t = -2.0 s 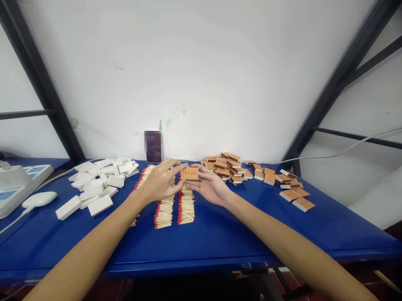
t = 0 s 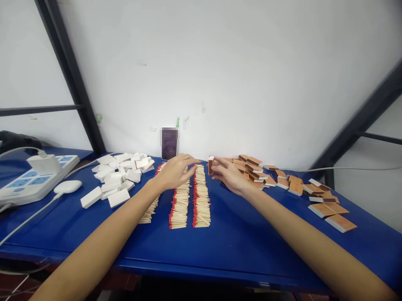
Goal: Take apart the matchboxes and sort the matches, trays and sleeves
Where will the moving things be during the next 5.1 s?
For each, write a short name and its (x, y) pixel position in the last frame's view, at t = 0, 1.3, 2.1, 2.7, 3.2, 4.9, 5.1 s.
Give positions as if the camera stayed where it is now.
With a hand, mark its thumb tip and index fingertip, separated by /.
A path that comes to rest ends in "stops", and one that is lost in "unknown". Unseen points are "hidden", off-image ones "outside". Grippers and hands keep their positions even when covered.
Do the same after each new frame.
orange matchbox sleeve: (210, 167) (211, 184) (225, 161) hidden hidden hidden hidden
white matchbox tray: (211, 158) (200, 181) (202, 178) (152, 151) (149, 156) hidden hidden
orange matchbox sleeve: (283, 182) (283, 182) (283, 182) (283, 182) (283, 182) (261, 152) (219, 166)
left hand: (197, 167)/(201, 164) (193, 183)/(198, 178) (196, 180)/(199, 175) (153, 153)/(153, 149) (150, 159)/(148, 154) (168, 153)/(171, 147) (185, 165)/(190, 156)
right hand: (210, 168)/(207, 159) (215, 189)/(209, 183) (227, 166)/(222, 159) (237, 165)/(239, 162) (284, 135)/(285, 140) (265, 156)/(260, 143) (227, 168)/(221, 158)

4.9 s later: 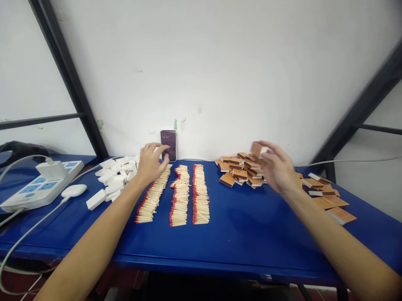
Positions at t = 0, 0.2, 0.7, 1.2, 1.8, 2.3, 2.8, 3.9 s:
orange matchbox sleeve: (257, 150) (217, 165) (208, 172) (206, 178) (203, 157) (203, 171) (206, 175) (206, 164)
white matchbox tray: hidden hidden (197, 172) (207, 178) (196, 156) (197, 170) (197, 174) (193, 156)
left hand: (167, 155)/(170, 149) (184, 166)/(188, 157) (199, 178)/(205, 166) (202, 183)/(210, 170) (200, 163)/(199, 155) (197, 172)/(200, 170) (194, 175)/(197, 170) (188, 158)/(188, 156)
right hand: (261, 153)/(256, 140) (224, 167)/(218, 157) (213, 176)/(207, 166) (208, 180)/(204, 168) (201, 165)/(202, 155) (204, 176)/(204, 171) (209, 179)/(208, 175) (208, 167)/(207, 165)

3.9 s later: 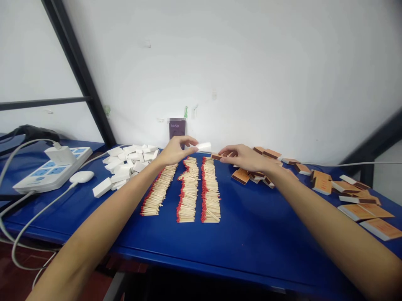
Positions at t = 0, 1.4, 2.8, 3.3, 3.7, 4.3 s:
white matchbox tray: (203, 147) (143, 146) hidden hidden hidden hidden
orange matchbox sleeve: (290, 161) hidden (214, 149) (197, 156) (196, 149) (196, 149)
left hand: (197, 149)/(198, 146) (149, 146)/(147, 146) (190, 157)/(196, 147) (192, 163)/(197, 144) (190, 158)/(194, 137) (189, 157)/(193, 136)
right hand: (220, 159)/(218, 157) (312, 149)/(306, 146) (214, 158)/(213, 146) (198, 166)/(193, 146) (202, 157)/(195, 134) (200, 158)/(195, 134)

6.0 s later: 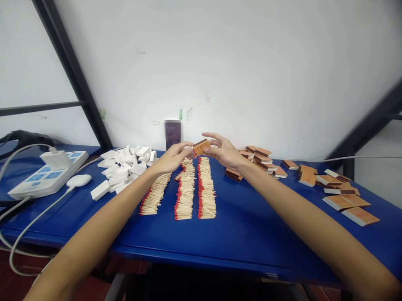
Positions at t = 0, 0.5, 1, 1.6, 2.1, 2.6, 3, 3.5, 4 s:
orange matchbox sleeve: (202, 146) (211, 153) (207, 159) (211, 161) (215, 161) (218, 156) (218, 151) hidden hidden
white matchbox tray: (193, 153) (203, 154) (202, 158) (203, 161) (205, 161) (206, 160) (205, 160) (202, 147) (143, 145)
left hand: (194, 148)/(198, 149) (204, 156)/(204, 154) (203, 161)/(206, 155) (200, 163)/(204, 157) (200, 162)/(203, 157) (200, 162)/(204, 156) (200, 160)/(203, 155) (196, 149)/(197, 145) (143, 149)/(142, 142)
right hand: (203, 150)/(203, 140) (209, 156)/(208, 153) (207, 161)/(204, 158) (210, 164)/(206, 162) (213, 164)/(210, 161) (216, 159)/(213, 155) (217, 153)/(214, 149) (224, 136)/(224, 132) (280, 152)/(282, 150)

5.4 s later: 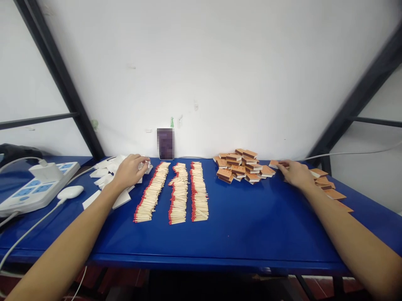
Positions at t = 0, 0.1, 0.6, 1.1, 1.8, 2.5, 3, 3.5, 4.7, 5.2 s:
orange matchbox sleeve: hidden hidden (270, 153) (226, 181) (230, 212) (229, 204) (234, 198) (225, 195) (221, 193) (220, 188)
white matchbox tray: hidden hidden hidden hidden (226, 216) (224, 206) (231, 199) (228, 198) (219, 197) (215, 190)
left hand: (148, 163)/(150, 163) (149, 164)/(151, 164) (164, 160)/(167, 160) (222, 188)/(226, 179) (219, 194)/(214, 195) (213, 198)/(213, 190) (211, 220)/(219, 198) (212, 191)/(219, 189) (214, 198)/(223, 192) (214, 192)/(220, 186)
right hand: (277, 165)/(277, 165) (280, 163)/(277, 163) (281, 146)/(279, 138) (225, 168)/(221, 169) (228, 203)/(222, 203) (227, 213)/(224, 200) (233, 202)/(225, 194) (226, 202)/(220, 184) (222, 206)/(215, 182) (221, 197)/(217, 177)

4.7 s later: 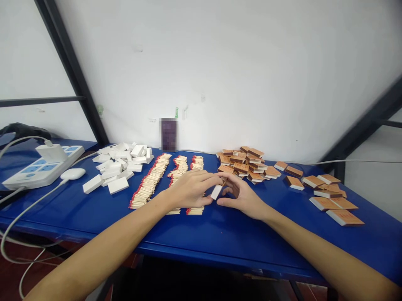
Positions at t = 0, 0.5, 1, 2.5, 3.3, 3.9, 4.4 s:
orange matchbox sleeve: (219, 189) (217, 183) (220, 186) (220, 184) (246, 159) hidden hidden
white matchbox tray: (216, 192) (212, 185) (218, 189) (212, 184) (219, 178) (145, 141) (133, 148)
left hand: (211, 193)/(221, 188) (211, 187)/(218, 181) (214, 189)/(224, 185) (212, 187)/(216, 177) (214, 181)/(215, 176) (144, 146)/(143, 141) (136, 149)/(131, 144)
right hand: (218, 202)/(213, 177) (218, 193)/(216, 172) (220, 186)/(214, 171) (224, 189)/(219, 180) (247, 166)/(248, 157) (272, 157)/(267, 150) (279, 165)/(279, 164)

